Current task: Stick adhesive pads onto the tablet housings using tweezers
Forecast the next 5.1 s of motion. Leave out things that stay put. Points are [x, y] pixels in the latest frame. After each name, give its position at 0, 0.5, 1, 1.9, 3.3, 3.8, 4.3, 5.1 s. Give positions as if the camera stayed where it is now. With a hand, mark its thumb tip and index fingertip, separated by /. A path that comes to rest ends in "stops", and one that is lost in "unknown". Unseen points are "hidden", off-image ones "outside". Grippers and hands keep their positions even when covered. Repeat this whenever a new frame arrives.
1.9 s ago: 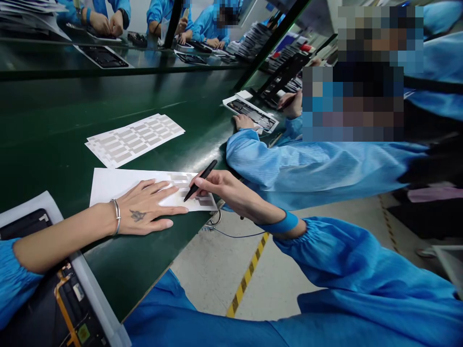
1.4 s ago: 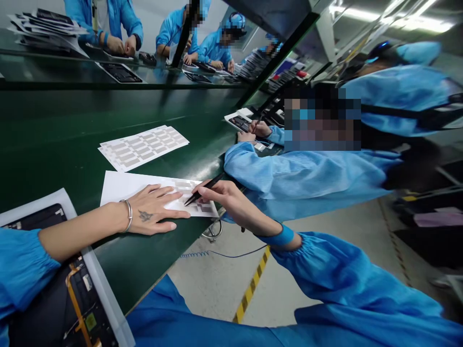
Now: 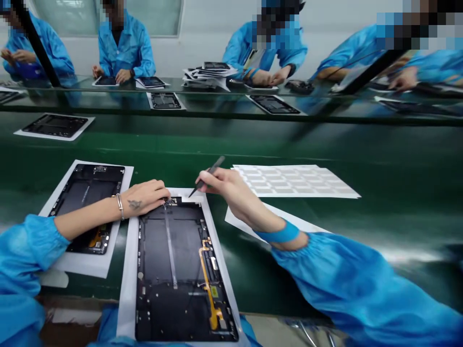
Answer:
black tweezers: [207, 176] [200, 180] [199, 179] [200, 179] [196, 189] [222, 185] stops
left hand: [163, 201]/[166, 201] [166, 203]/[173, 205] [167, 203]/[175, 204] [165, 201]/[177, 204] [161, 203]/[175, 202] [168, 202]/[181, 202] stops
right hand: [195, 172]/[199, 185] [189, 176]/[200, 193] [189, 177]/[197, 191] [188, 177]/[197, 191] [182, 189]/[187, 202] [213, 180]/[212, 191] [212, 180]/[211, 192] [209, 183]/[208, 193]

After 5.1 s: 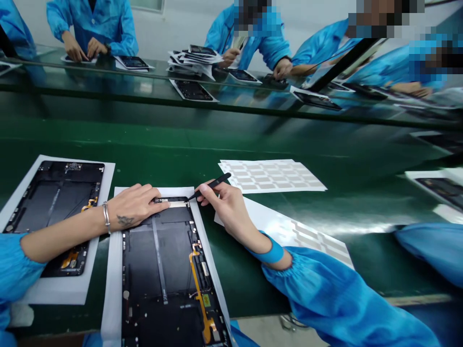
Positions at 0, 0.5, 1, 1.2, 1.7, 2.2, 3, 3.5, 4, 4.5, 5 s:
black tweezers: [209, 187] [203, 183] [191, 196] [192, 197] [211, 192] [193, 196] [217, 188] [207, 210] [202, 212] [222, 167] [283, 111]
black tablet housing with white liner: [168, 272] [168, 272] [168, 272] [168, 272] [168, 272] [168, 272] [168, 272] [168, 272] [168, 272] [160, 257] [107, 174]
black tablet housing with white liner: hidden hidden hidden hidden hidden hidden [320, 131] [320, 131] [320, 131] [320, 131] [291, 116]
small pale adhesive pad: [177, 204] [175, 198] [175, 206] [176, 206] [176, 206] [176, 206] [175, 204] [175, 204] [175, 204] [172, 192] hidden
left hand: [156, 206]/[167, 205] [161, 207]/[179, 202] [148, 205]/[166, 208] [149, 205]/[166, 210] [149, 207]/[164, 208] [149, 209]/[166, 209] [160, 201]/[164, 200] [180, 197]/[178, 189] [158, 198]/[173, 193] [146, 183]/[141, 187] unknown
right hand: [199, 184]/[197, 194] [194, 184]/[186, 187] [182, 195]/[178, 206] [180, 198]/[178, 212] [200, 191]/[196, 199] [183, 197]/[182, 208] [209, 188]/[201, 195] [198, 210]/[183, 205] [200, 212]/[185, 209] [210, 167]/[201, 164] [259, 116]/[269, 109]

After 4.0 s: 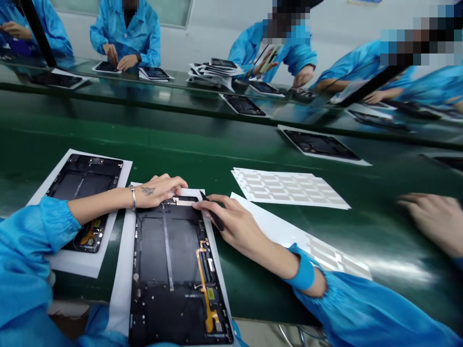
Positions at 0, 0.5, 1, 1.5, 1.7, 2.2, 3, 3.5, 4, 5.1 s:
black tweezers: [212, 211] [236, 168] [307, 123] [279, 129] [256, 130] [402, 142] [402, 258] [402, 259] [395, 258] [268, 191]
black tablet housing with white liner: [176, 265] [170, 248] [138, 168] [114, 106] [59, 118] stops
black tablet housing with white liner: [321, 145] [321, 145] [315, 127] [299, 132] [258, 136] [208, 153] [178, 262] stops
small pale adhesive pad: [185, 202] [184, 190] hidden hidden hidden hidden hidden hidden hidden hidden
small pale adhesive pad: hidden hidden hidden hidden hidden hidden hidden hidden [342, 266] [220, 206]
left hand: [170, 195]/[185, 192] [160, 179]/[155, 183] unknown
right hand: [210, 212]/[196, 207] [224, 168]/[215, 164] [280, 126]/[292, 120] [263, 132]/[266, 128] [249, 139]/[243, 134] [359, 143]/[344, 134] [379, 250]/[359, 251] [377, 245]/[363, 253] [371, 244]/[360, 255] [260, 186]/[249, 194]

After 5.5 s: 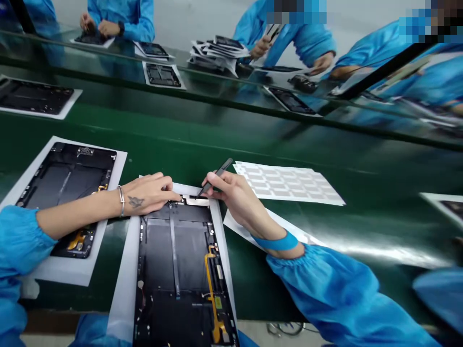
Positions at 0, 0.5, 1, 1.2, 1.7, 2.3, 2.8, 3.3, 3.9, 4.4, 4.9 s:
black tweezers: [215, 177] [213, 176] [213, 176] [213, 176] [213, 176] [213, 186] [209, 190] [210, 194] [235, 184] [233, 183] [231, 182]
right hand: [206, 174]/[206, 187] [203, 173]/[206, 187] [202, 173]/[206, 189] [202, 174]/[206, 189] [202, 174]/[203, 188] [201, 183]/[197, 192] [197, 188]/[193, 198] [196, 194]/[191, 198] [225, 179]/[219, 189] [225, 177]/[218, 189] [223, 177]/[216, 186]

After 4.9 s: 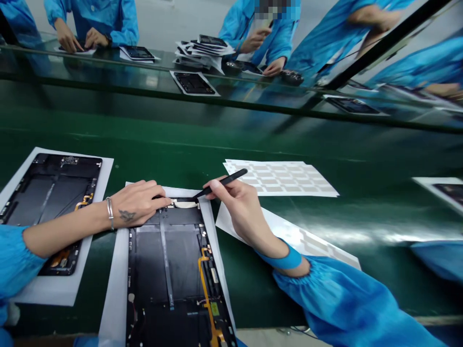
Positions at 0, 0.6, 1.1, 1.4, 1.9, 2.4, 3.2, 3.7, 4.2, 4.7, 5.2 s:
black tweezers: [220, 184] [215, 184] [205, 181] [209, 183] [204, 179] [202, 178] [202, 178] [202, 178] [201, 178] [212, 179] [198, 191]
right hand: [211, 180]/[206, 188] [204, 181]/[200, 189] [195, 179]/[196, 192] [198, 179]/[200, 193] [192, 177]/[195, 191] [190, 176]/[196, 191] [189, 176]/[195, 191] [189, 176]/[194, 190] [189, 176]/[192, 189] [196, 178]/[196, 189] [185, 190]/[183, 201]

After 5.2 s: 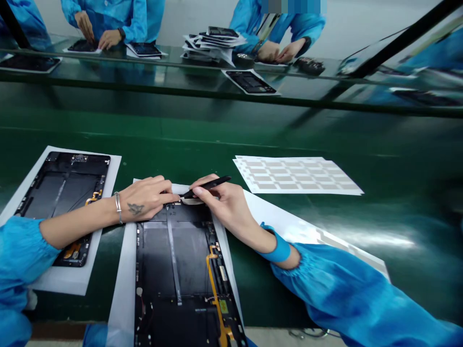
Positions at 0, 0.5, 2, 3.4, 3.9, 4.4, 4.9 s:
black tweezers: [207, 187] [206, 193] [237, 205] [237, 186] [231, 184] [223, 228] [222, 228]
right hand: [193, 186]/[191, 197] [193, 194]/[187, 200] [219, 204]/[212, 205] [223, 182]/[221, 191] [218, 178]/[219, 192] [206, 223]/[196, 217] [205, 221]/[197, 216]

